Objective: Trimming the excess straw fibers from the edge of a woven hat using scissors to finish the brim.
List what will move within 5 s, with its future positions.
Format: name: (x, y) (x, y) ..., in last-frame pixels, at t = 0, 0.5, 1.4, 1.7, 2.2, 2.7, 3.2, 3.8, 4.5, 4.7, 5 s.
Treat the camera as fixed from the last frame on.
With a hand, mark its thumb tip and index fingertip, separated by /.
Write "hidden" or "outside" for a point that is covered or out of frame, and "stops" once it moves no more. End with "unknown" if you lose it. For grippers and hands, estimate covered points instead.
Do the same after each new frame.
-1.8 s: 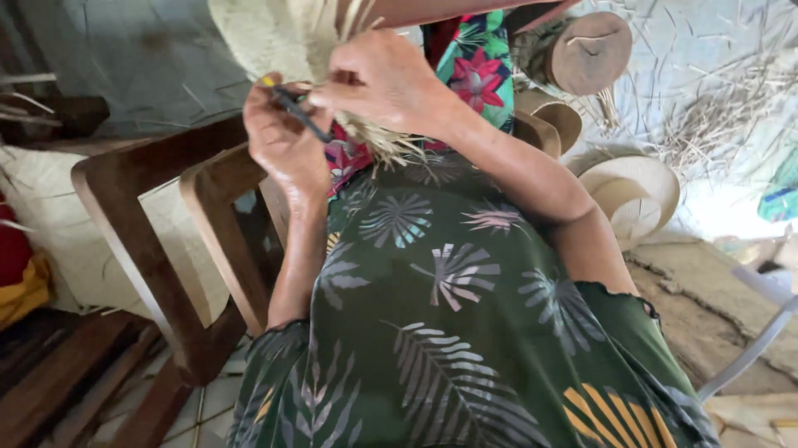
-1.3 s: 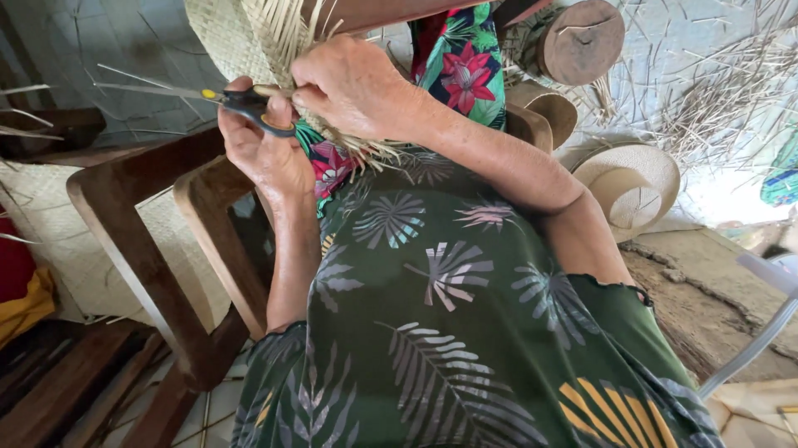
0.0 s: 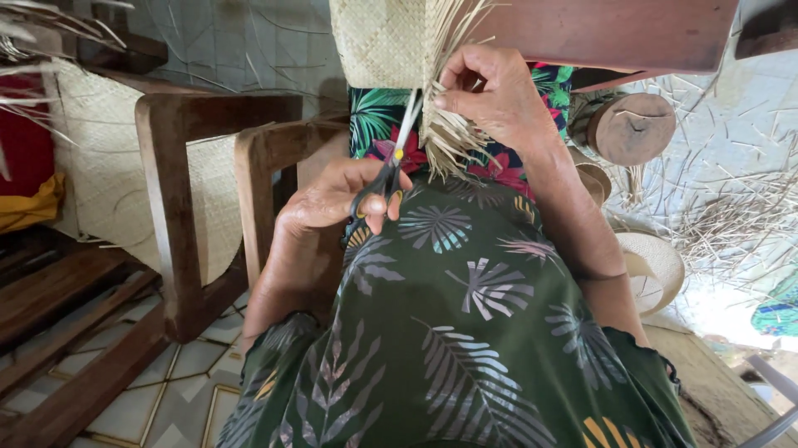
black-handled scissors: (394, 161) (397, 152) (409, 129) (400, 124) (385, 139) (388, 155) (396, 152) (406, 132) (390, 132) stops
left hand: (384, 205)/(408, 189) (391, 193)/(403, 185) (396, 166)/(410, 167) (393, 166)/(400, 163) (374, 183)/(388, 177) (377, 197)/(397, 188) (387, 191)/(400, 186) (393, 170)/(409, 166) (383, 174)/(396, 170) stops
right hand: (435, 99)/(449, 95) (444, 85)/(446, 92) (451, 83)/(451, 87) (472, 62)/(470, 51) (440, 97)/(446, 104) (450, 91)/(454, 98) (447, 96)/(450, 101) (448, 98)/(455, 107) (489, 58)/(472, 48) (443, 93)/(438, 97) (449, 98)/(452, 109)

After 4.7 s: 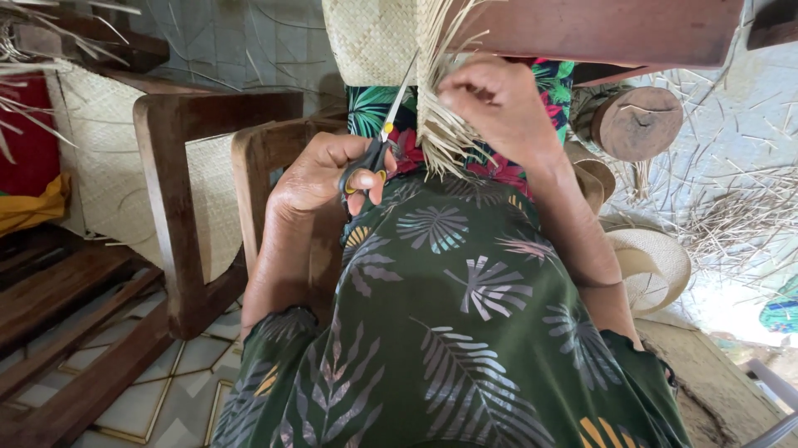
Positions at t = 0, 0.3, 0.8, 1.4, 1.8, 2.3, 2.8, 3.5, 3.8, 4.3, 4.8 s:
black-handled scissors: (385, 133) (388, 135) (395, 160) (400, 146) (406, 136) (407, 137) (397, 134) (388, 153) (390, 167) (396, 151) (402, 140)
left hand: (379, 177)/(392, 169) (381, 179)/(393, 174) (382, 203)/(399, 193) (389, 185)/(403, 181) (394, 173)/(410, 170) (398, 177)/(412, 171) (390, 178)/(401, 173) (375, 198)/(393, 188) (379, 209)/(395, 198) (387, 192)/(400, 186) (391, 179)/(405, 174)
right hand: (443, 92)/(438, 97) (449, 97)/(452, 108) (449, 97)/(452, 104) (447, 99)/(451, 107) (446, 99)/(452, 106) (448, 96)/(452, 105) (498, 59)/(477, 58) (453, 100)/(457, 112) (446, 103)/(452, 110) stops

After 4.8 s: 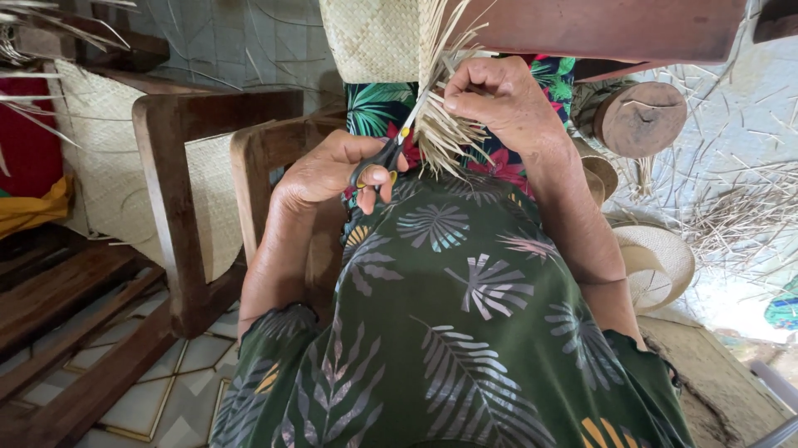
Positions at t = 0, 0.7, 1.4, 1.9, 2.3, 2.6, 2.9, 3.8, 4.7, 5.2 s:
black-handled scissors: (401, 137) (395, 135) (387, 144) (388, 164) (394, 154) (393, 152) (398, 141) (390, 136) (388, 154) (388, 167)
left hand: (390, 176)/(405, 172) (386, 178)/(395, 173) (377, 189)/(390, 180) (378, 206)/(395, 196) (384, 195)/(395, 188) (381, 191)/(392, 184) (391, 180)/(399, 176) (384, 180)/(392, 175) (376, 199)/(392, 186) (375, 206)/(388, 199)
right hand: (446, 98)/(450, 109) (467, 73)/(467, 86) (446, 101)/(461, 113) (443, 89)/(443, 101) (445, 95)/(447, 106) (443, 99)/(448, 110) (441, 100)/(442, 112) (465, 77)/(452, 79) (444, 98)/(443, 104) (441, 101)/(444, 109)

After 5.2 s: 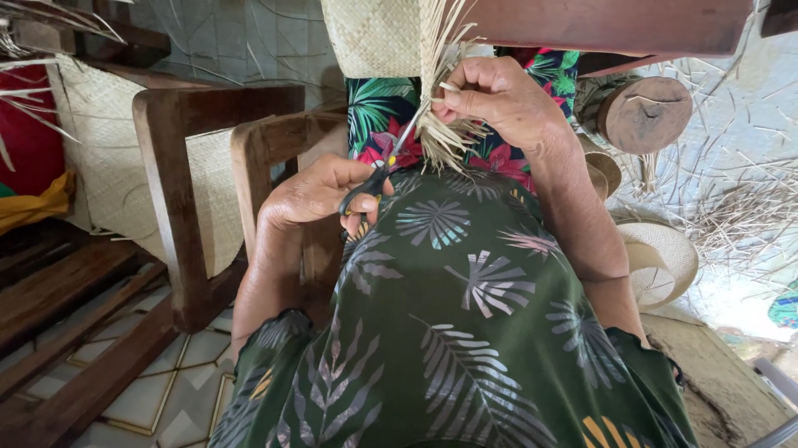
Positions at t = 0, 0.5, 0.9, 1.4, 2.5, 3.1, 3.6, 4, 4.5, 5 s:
black-handled scissors: (389, 164) (394, 148) (400, 140) (388, 134) (384, 161) (390, 155) (397, 142) (396, 139) (384, 135) (382, 134)
left hand: (376, 204)/(389, 197) (383, 186)/(394, 182) (390, 179)/(400, 174) (381, 177)/(389, 172) (374, 203)/(390, 190) (377, 193)/(391, 186) (386, 178)/(398, 174) (384, 180)/(393, 173) (376, 180)/(387, 170) (378, 178)/(386, 170)
right hand: (443, 98)/(445, 105) (441, 103)/(440, 107) (440, 101)/(438, 107) (463, 72)/(447, 82) (441, 98)/(438, 114) (437, 102)/(440, 119) (439, 106)/(440, 118) (444, 105)/(442, 117) (444, 104)/(448, 105) (423, 117)/(425, 117)

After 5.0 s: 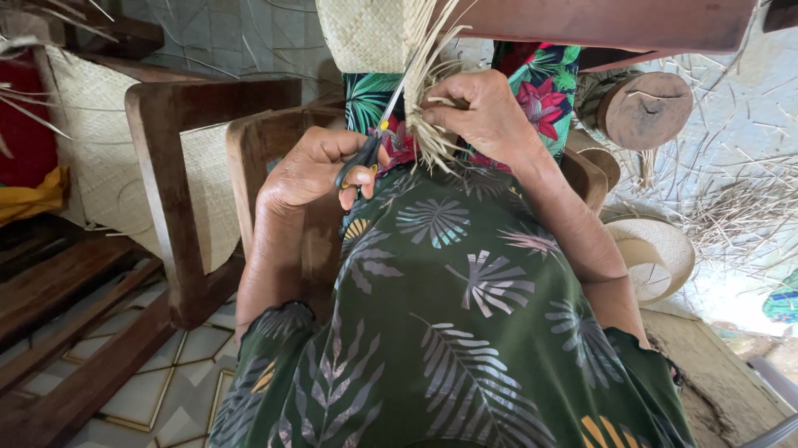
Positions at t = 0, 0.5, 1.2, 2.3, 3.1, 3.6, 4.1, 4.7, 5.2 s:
woven straw hat: (395, 49) (405, 48) (403, 49) (408, 26) (369, 35) (358, 42) (287, 43) (261, 43) (238, 48)
black-handled scissors: (380, 131) (382, 156) (392, 157) (345, 89) (338, 76) (257, 15) (182, 95) (178, 136) (142, 142)
cut straw strip: hidden hidden hidden (535, 33) (658, 51) stops
left hand: (376, 175)/(384, 167) (372, 200)/(387, 185) (381, 196)/(392, 188) (382, 130)/(355, 83) (380, 92)/(341, 70) (324, 48)/(273, 13) (264, 104)/(201, 77) (263, 143)/(193, 113) (238, 134)/(151, 120)
right hand: (422, 113)/(423, 113) (444, 110)/(449, 117) (441, 108)/(445, 113) (485, 88)/(493, 94) (688, 54)/(740, 20) (427, 142)/(425, 84) (457, 77)/(431, 53) (423, 24)/outside unknown

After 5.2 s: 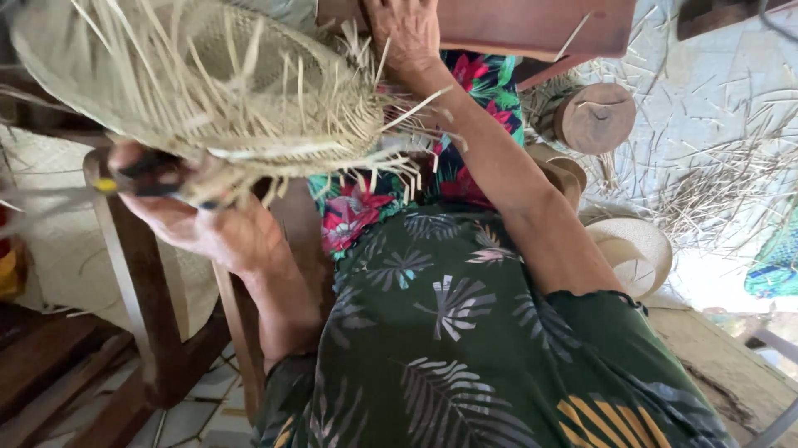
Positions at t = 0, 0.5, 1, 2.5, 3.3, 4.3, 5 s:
woven straw hat: (212, 85) (199, 68) (204, 106) (200, 80) outside outside outside
black-handled scissors: (115, 185) (39, 183) (32, 216) outside (551, 51) outside outside
left hand: (218, 170)/(124, 159) (170, 170)/(27, 194) (145, 205)/(42, 195) (54, 101)/outside (517, 69)/(544, 10) outside (287, 2)/outside

